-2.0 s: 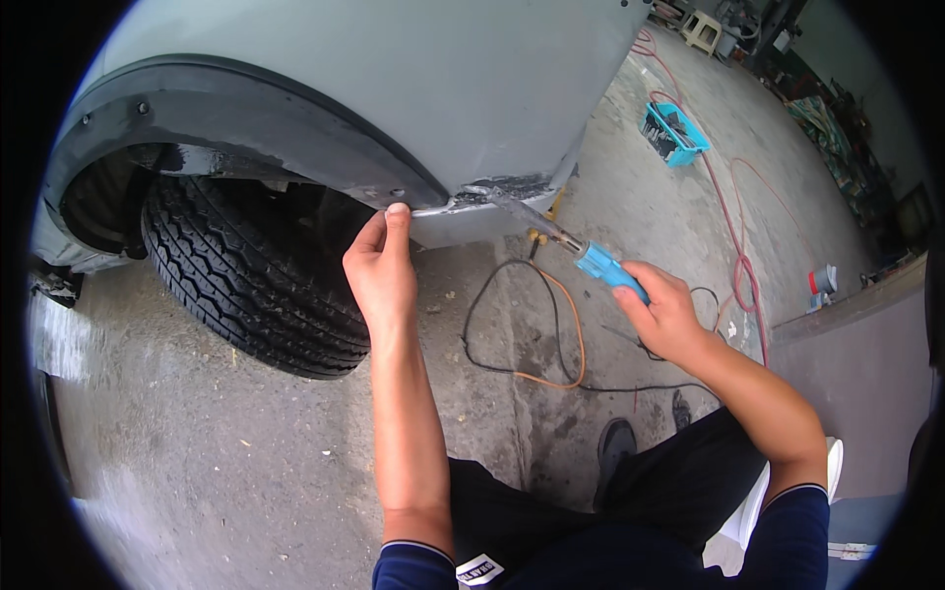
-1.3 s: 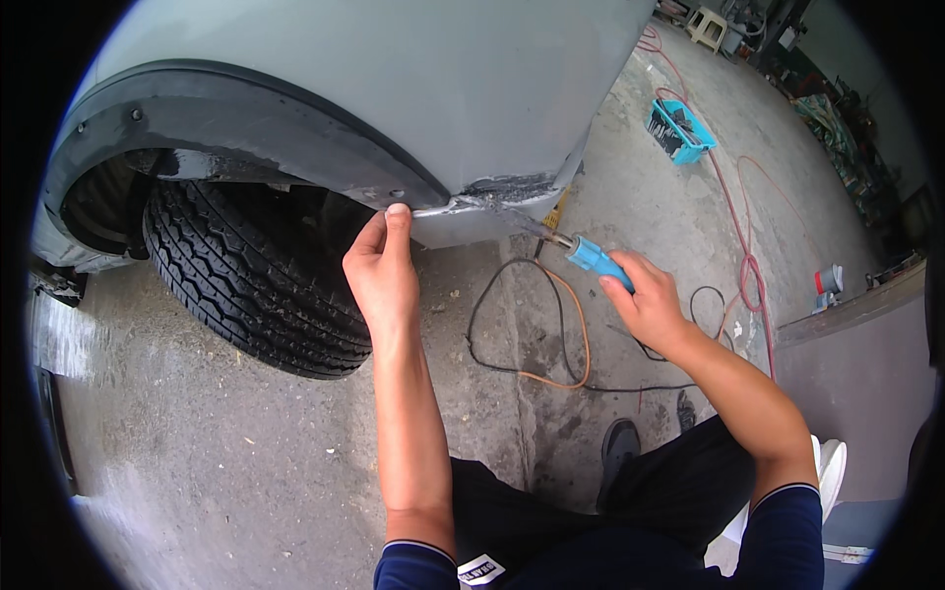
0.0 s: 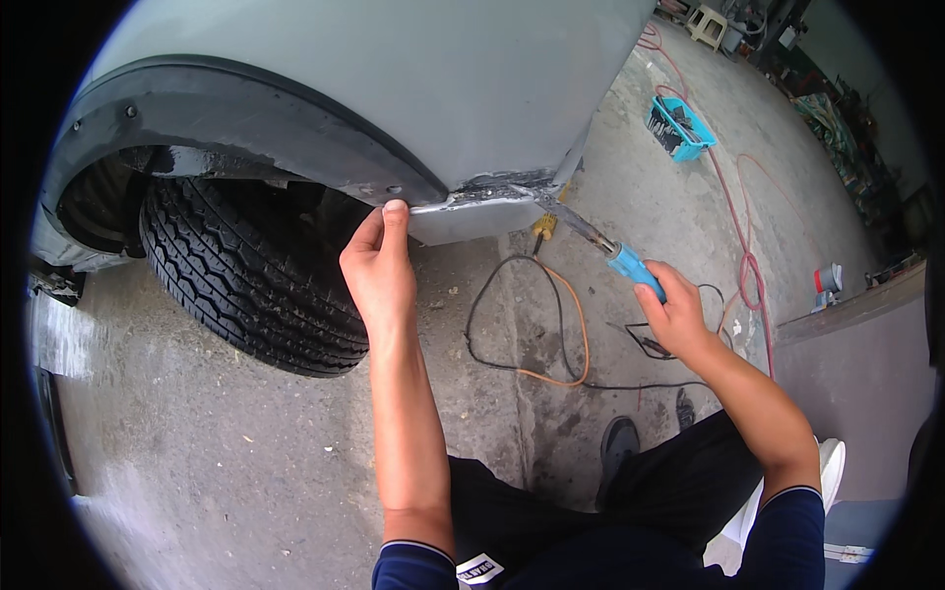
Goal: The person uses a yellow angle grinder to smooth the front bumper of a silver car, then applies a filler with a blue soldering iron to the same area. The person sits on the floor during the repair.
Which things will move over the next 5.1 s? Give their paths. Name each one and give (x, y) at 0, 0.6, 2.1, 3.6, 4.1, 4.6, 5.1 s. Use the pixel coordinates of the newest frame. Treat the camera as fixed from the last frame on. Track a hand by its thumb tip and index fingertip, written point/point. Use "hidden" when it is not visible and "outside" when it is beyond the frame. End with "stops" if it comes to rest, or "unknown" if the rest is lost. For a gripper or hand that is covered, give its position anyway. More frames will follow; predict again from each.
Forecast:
blue soldering iron: (622, 258) (613, 254) (625, 277) (615, 275) stops
right hand: (635, 287)/(640, 268) (626, 282)/(630, 263) (655, 316)/(662, 339) (647, 313)/(645, 338) (640, 320)/(622, 330) (646, 313)/(641, 335) (649, 311)/(630, 331)

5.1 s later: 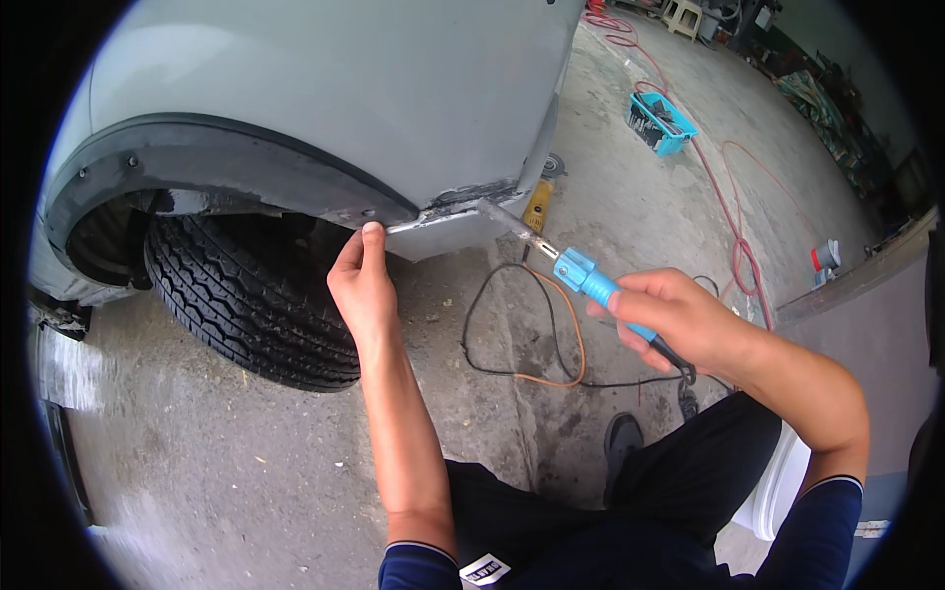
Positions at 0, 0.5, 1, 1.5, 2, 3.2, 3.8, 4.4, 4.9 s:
blue soldering iron: (573, 267) (587, 266) (585, 272) (609, 274) (671, 273) (654, 283) stops
left hand: (372, 224)/(375, 225) (373, 223)/(375, 224) (371, 224)/(373, 224) (368, 226)/(370, 223) (361, 230)/(364, 228) (459, 432)/(455, 436) (501, 426)/(498, 425) (605, 267)/(605, 255) (665, 152)/(664, 129)
right hand: (612, 303)/(600, 324) (622, 297)/(608, 317) (616, 310)/(618, 331) (633, 310)/(636, 329) (680, 311)/(664, 309) (642, 299)/(643, 306) (658, 299)/(662, 306) (693, 259)/(711, 249) (686, 268)/(710, 255)

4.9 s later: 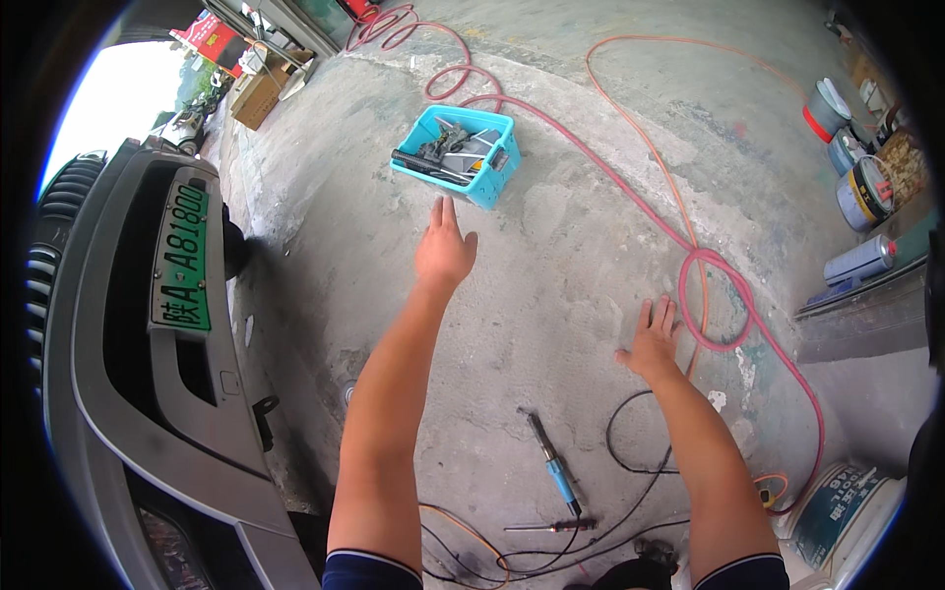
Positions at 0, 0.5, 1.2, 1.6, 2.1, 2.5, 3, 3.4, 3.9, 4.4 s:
turquoise plastic tool bin: (458, 155) (455, 173) (412, 362) stops
gray mesh sheet with scissors: (464, 159) (464, 159) (464, 159) (464, 159) (464, 159) (464, 159) (464, 159) (374, 385) (352, 415) (455, 518)
crumpled gray rag: (444, 145) (444, 145) (444, 145) (374, 354) (376, 342) (379, 325) (385, 336) (364, 326) (379, 329) (379, 329)
left hand: (470, 238)/(445, 199) (472, 214)/(460, 212) (418, 428)/(410, 420) (433, 384)/(416, 357) (375, 359)/(366, 353) (380, 341)/(380, 334) (439, 377)/(419, 358) (367, 351)/(362, 356) (341, 396)/(346, 401) (375, 579)/(370, 573)

